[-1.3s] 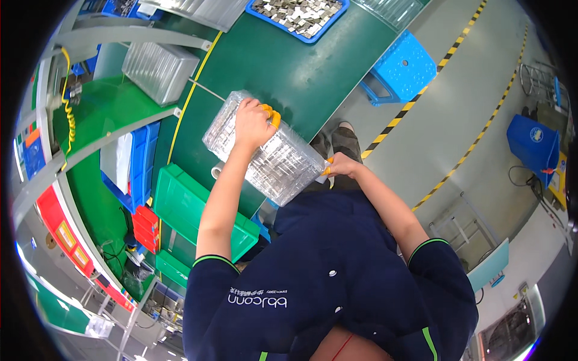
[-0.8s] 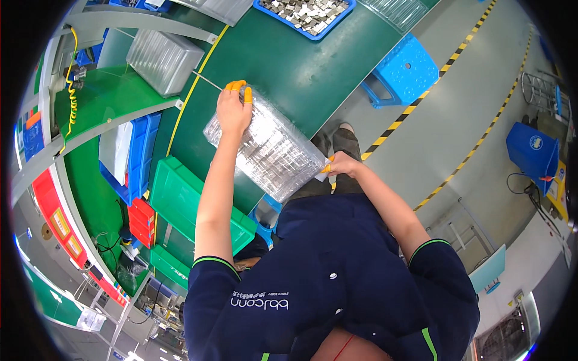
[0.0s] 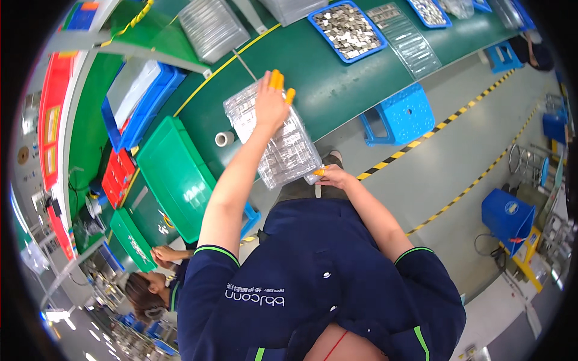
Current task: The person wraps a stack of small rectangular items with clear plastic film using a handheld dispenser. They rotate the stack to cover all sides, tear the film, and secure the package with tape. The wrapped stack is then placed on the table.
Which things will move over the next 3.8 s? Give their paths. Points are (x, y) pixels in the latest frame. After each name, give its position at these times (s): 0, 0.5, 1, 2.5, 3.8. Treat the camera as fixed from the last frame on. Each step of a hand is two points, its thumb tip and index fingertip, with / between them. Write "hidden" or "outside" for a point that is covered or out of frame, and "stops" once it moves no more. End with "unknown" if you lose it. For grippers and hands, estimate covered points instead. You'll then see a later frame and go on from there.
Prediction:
thick roll of clear film: (312, 177) (314, 174) (313, 172) hidden (332, 236)
left hand: (293, 93)/(283, 78) (308, 126)/(301, 114) (317, 188)/(299, 186) (304, 166)/(301, 163) (319, 234)/(319, 228)
right hand: (314, 170)/(312, 173) (314, 168)/(313, 170) (313, 170)/(313, 170) (304, 160)/(306, 158) (335, 207)/(335, 207)

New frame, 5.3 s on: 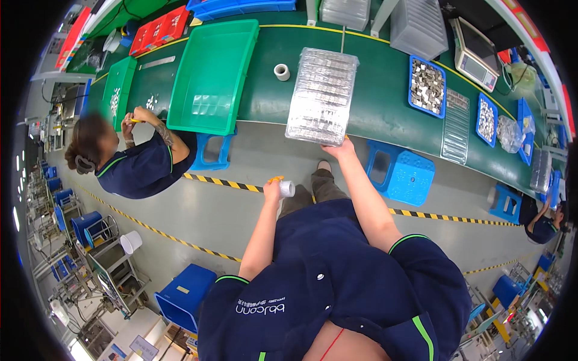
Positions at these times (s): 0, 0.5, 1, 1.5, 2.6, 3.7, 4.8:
film-wrapped stack of clear trays: (322, 96) (324, 96) (328, 94) (328, 94) (319, 113) (327, 104) (323, 98)
thick roll of clear film: (286, 189) (298, 154) (289, 157) (305, 138) (352, 42) (302, 11) (297, 14)
nearly empty white film roll: (282, 72) (282, 72) (282, 72) (282, 72) (282, 72) (282, 72) (272, 189)
left hand: (276, 181)/(278, 178) (291, 134)/(297, 140) (290, 136)/(289, 143) (306, 124)/(313, 120) (307, 161)/(325, 160) (327, 155)/(342, 146) (280, 187)/(279, 180)
right hand: (340, 130)/(331, 120) (358, 137)/(337, 132) (353, 145)/(342, 144) (295, 150)/(314, 133) (345, 49)/(354, 39) (300, 24)/(302, 15) (286, 193)/(275, 181)

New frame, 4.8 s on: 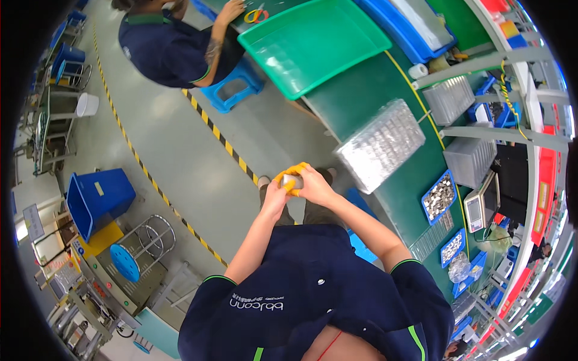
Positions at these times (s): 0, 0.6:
nearly empty white film roll: (291, 181) (308, 137)
left hand: (290, 181)/(291, 173) (254, 214)/(260, 208)
right hand: (292, 191)/(291, 173) (311, 137)/(308, 142)

